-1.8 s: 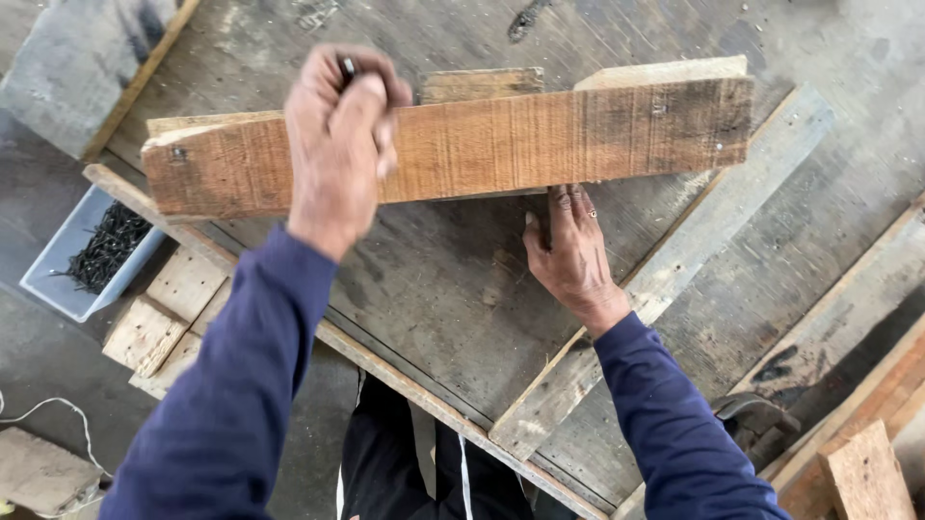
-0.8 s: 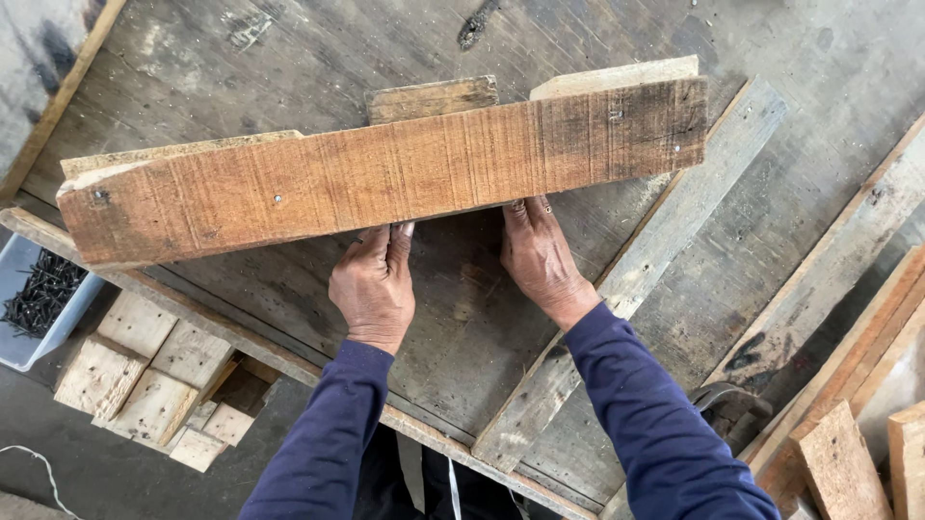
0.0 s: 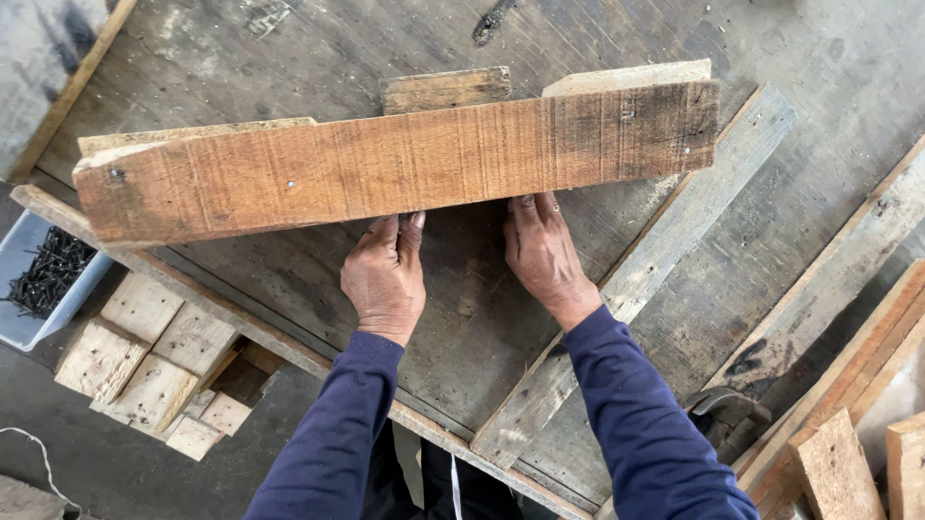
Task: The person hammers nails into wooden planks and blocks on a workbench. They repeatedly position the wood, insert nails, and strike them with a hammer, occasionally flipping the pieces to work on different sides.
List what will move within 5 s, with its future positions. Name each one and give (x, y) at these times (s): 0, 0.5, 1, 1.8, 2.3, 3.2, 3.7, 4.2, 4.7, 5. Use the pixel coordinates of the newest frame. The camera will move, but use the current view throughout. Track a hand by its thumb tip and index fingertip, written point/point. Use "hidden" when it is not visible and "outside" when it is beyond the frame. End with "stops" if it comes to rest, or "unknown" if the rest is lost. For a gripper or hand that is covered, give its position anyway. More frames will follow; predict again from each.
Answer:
weathered grey-brown wooden block: (445, 94) (433, 95) (420, 96) (436, 89) (436, 94) (432, 89) (427, 90) (423, 90) (406, 93) (407, 87)
handful of dark nails: hidden (238, 97) (277, 87) hidden hidden (373, 74) (362, 72) (366, 70) (373, 67) (378, 68)
left hand: (418, 214)/(400, 202) (256, 90)/(256, 65) (290, 83)/(288, 61) (418, 151)/(387, 102) (440, 211)/(401, 102) (411, 71)/(385, 79) (410, 73)/(374, 82) (409, 73)/(373, 78) (410, 67)/(379, 69) (412, 69)/(384, 82)
right hand: (516, 219)/(516, 168) (374, 281)/(370, 225) (366, 236)/(334, 178) (476, 221)/(530, 183) (462, 201)/(484, 175) (476, 210)/(485, 180) (476, 211)/(485, 170) (451, 268)/(461, 227) (353, 244)/(335, 187) (361, 238)/(331, 180)

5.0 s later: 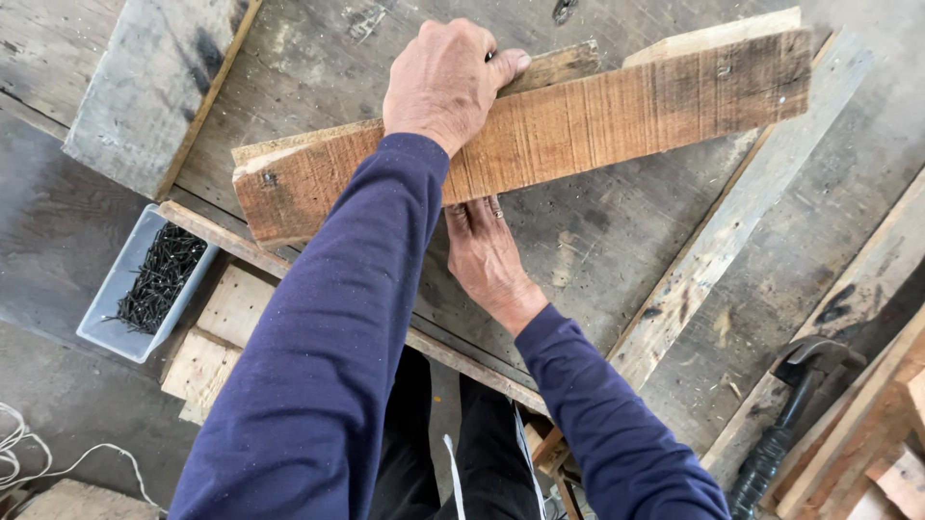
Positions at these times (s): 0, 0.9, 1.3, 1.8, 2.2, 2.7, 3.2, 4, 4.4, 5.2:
weathered grey-brown wooden block: (542, 69) (536, 71) (539, 72) (544, 67) (539, 70) (532, 73) (535, 72) (542, 67) (551, 47) (551, 47)
claw hammer: (792, 412) (792, 412) (792, 412) (792, 412) (792, 412) (792, 412) (792, 412) (792, 412) (792, 412) (772, 389)
handful of dark nails: (490, 56) (475, 60) (476, 58) (467, 47) (463, 39) (460, 34) hidden hidden (447, 14) hidden
left hand: (527, 52)/(491, 69) (520, 54)/(485, 71) (523, 52)/(489, 68) (521, 43)/(477, 22) (471, 32)/(456, 26) (475, 33)/(457, 33) (480, 27)/(460, 38) (492, 30)/(474, 35) outside (638, 355)/(628, 366)
right hand: (464, 226)/(444, 171) (562, 182)/(588, 151) (563, 182)/(594, 146) (571, 205)/(604, 166) (610, 186)/(600, 144) (577, 200)/(590, 146) (570, 204)/(593, 152) (423, 235)/(436, 175) (471, 299)/(473, 259) (729, 432)/(745, 428)

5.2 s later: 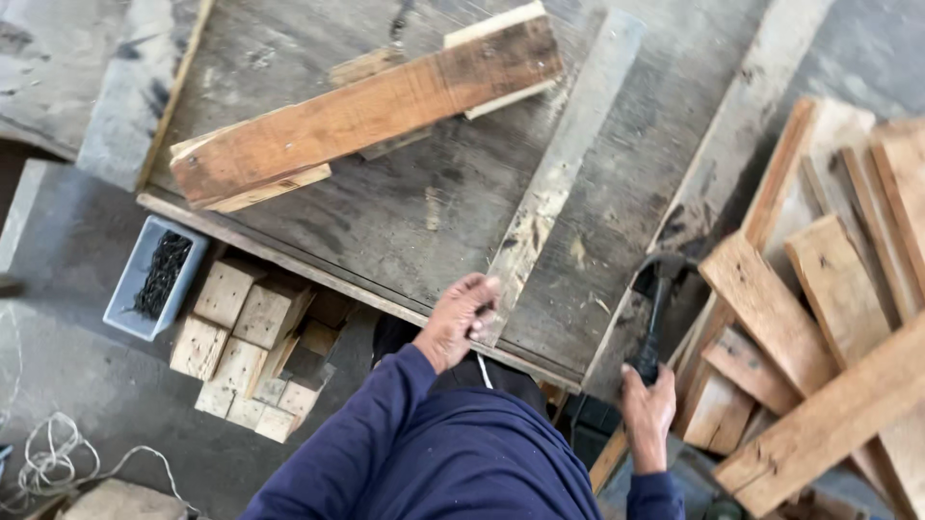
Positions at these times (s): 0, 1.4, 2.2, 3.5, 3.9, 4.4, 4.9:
claw hammer: (653, 321) (454, 132) (580, 50) (464, 130) (514, 242) (482, 143) (440, 171)
handful of dark nails: hidden (405, 92) (340, 73) (317, 51) (259, 255) (325, 159) (354, 108)
left hand: (492, 284)/(488, 295) (415, 93)/(412, 85) (348, 64)/(348, 59) (323, 7)/(319, 7) (240, 226)/(243, 234) (347, 145)/(356, 157) (374, 109)/(372, 97)
right hand: (628, 365)/(648, 364) (476, 232)/(486, 238) (545, 185)/(527, 149) (489, 188)/(489, 213) (524, 276)/(525, 295) (494, 186)/(499, 208) (462, 239)/(469, 249)

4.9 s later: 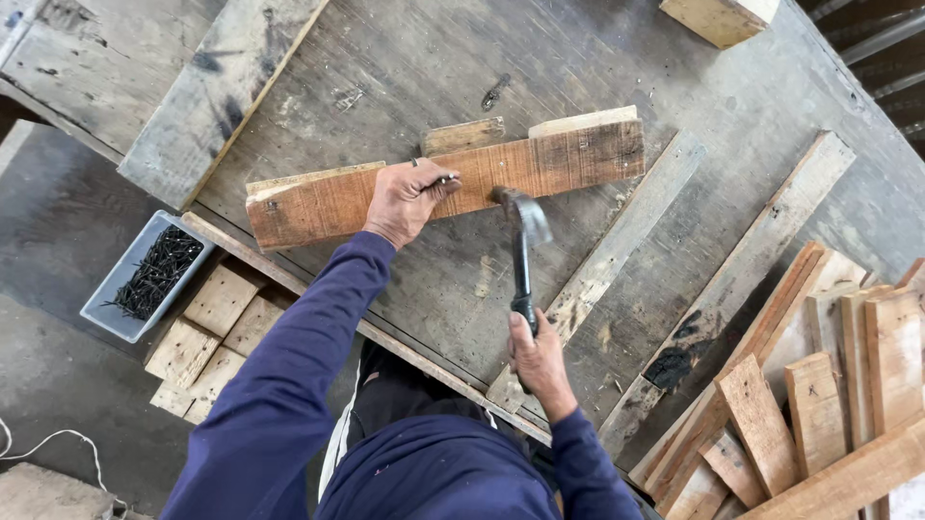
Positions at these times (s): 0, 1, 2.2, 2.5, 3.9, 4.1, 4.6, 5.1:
reddish plank with end blocks: (448, 185) (448, 185) (448, 185) (448, 185) (467, 205) (472, 262) stops
weathered grey-brown wooden block: (464, 137) (464, 137) (464, 137) (464, 137) (475, 157) (492, 220) stops
claw hammer: (522, 267) (590, 233) (763, 259) (514, 251) (541, 348) (591, 362) (531, 300) (519, 300)
handful of dark nails: (442, 181) (387, 127) (377, 125) (387, 130) hidden hidden hidden hidden
left hand: (463, 187)/(462, 174) (396, 114)/(396, 121) (390, 95)/(388, 111) (410, 91)/(402, 108) (414, 234)/(401, 187) (430, 279)/(419, 266) (438, 272)/(429, 269) (439, 272)/(427, 263)
right hand: (512, 317)/(512, 323) (576, 294)/(556, 302) (613, 342)/(590, 295) (517, 305)/(516, 315) (532, 391)/(523, 407) (569, 411)/(554, 409) (540, 355)/(536, 359) (558, 342)/(546, 355)

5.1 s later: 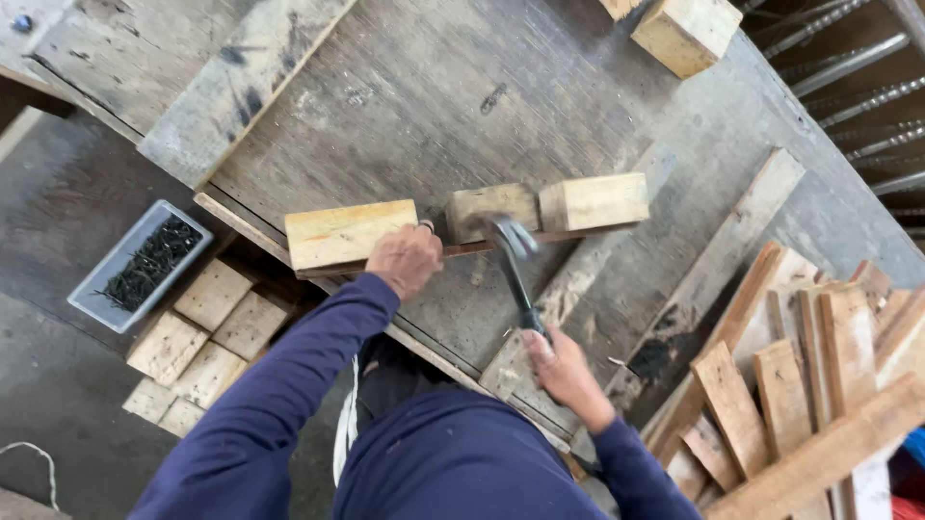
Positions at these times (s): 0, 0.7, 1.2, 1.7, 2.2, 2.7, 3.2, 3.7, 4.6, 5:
reddish plank with end blocks: (470, 247) (468, 242) (467, 261) (515, 285) (511, 285) (509, 284) (502, 233) (496, 231) (426, 16) outside
weathered grey-brown wooden block: (493, 211) (488, 204) (494, 212) (553, 265) (550, 261) (546, 261) (534, 204) (532, 203) outside outside
claw hammer: (516, 282) (517, 270) (585, 334) (627, 372) (564, 340) (562, 341) (570, 378) (560, 376) (602, 303) (602, 303)
left hand: (438, 261)/(427, 253) (431, 251)/(424, 252) (451, 281)/(431, 270) (493, 286)/(482, 282) (486, 292)/(478, 279) (485, 288)/(478, 275) (504, 230)/(473, 213) (499, 230)/(476, 204) outside outside
right hand: (552, 319)/(541, 334) (524, 325)/(524, 337) (570, 385)/(551, 391) (610, 419)/(585, 414) (574, 384)/(577, 391) (565, 379)/(570, 386) (538, 427)/(528, 433) (526, 407)/(529, 415) (503, 240)/(500, 236) (511, 222)/(503, 234)

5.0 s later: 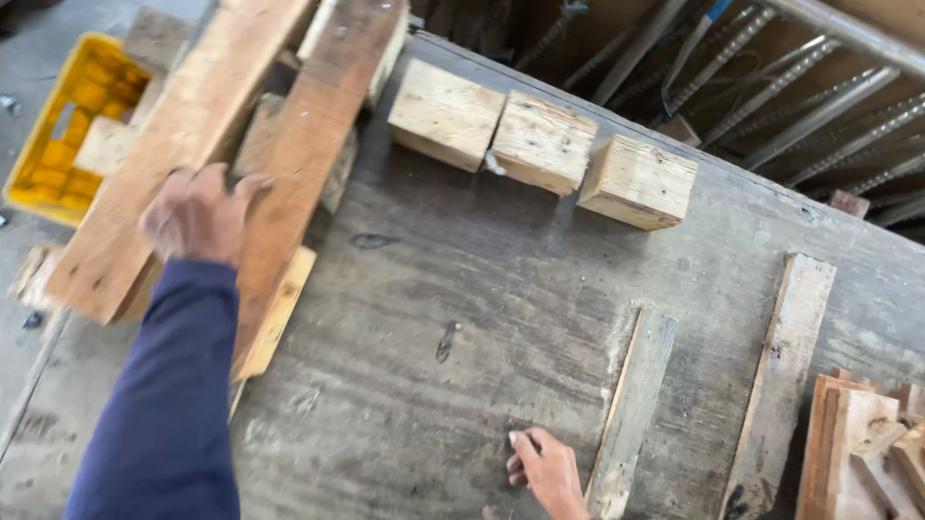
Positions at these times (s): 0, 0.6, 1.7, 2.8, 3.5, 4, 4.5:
reddish plank with end blocks: (301, 166) (246, 167) (246, 167) (246, 167) hidden hidden hidden
weathered grey-brown wooden block: (275, 144) (332, 171) (332, 171) (332, 171) hidden hidden hidden
pale smooth wooden block: (445, 114) (463, 116) (409, 513) outside stops
pale rough wooden block with nail holes: (542, 143) (539, 133) outside outside stops
pale chunky wooden block: (637, 182) (637, 182) (637, 182) outside outside outside outside
left hand: (289, 178)/(240, 180) (446, 170)/(472, 71) outside/(520, 491) outside/(552, 510) outside outside outside
right hand: (516, 435)/(512, 446) (513, 180)/(544, 67) (567, 399)/(578, 340) outside outside outside outside

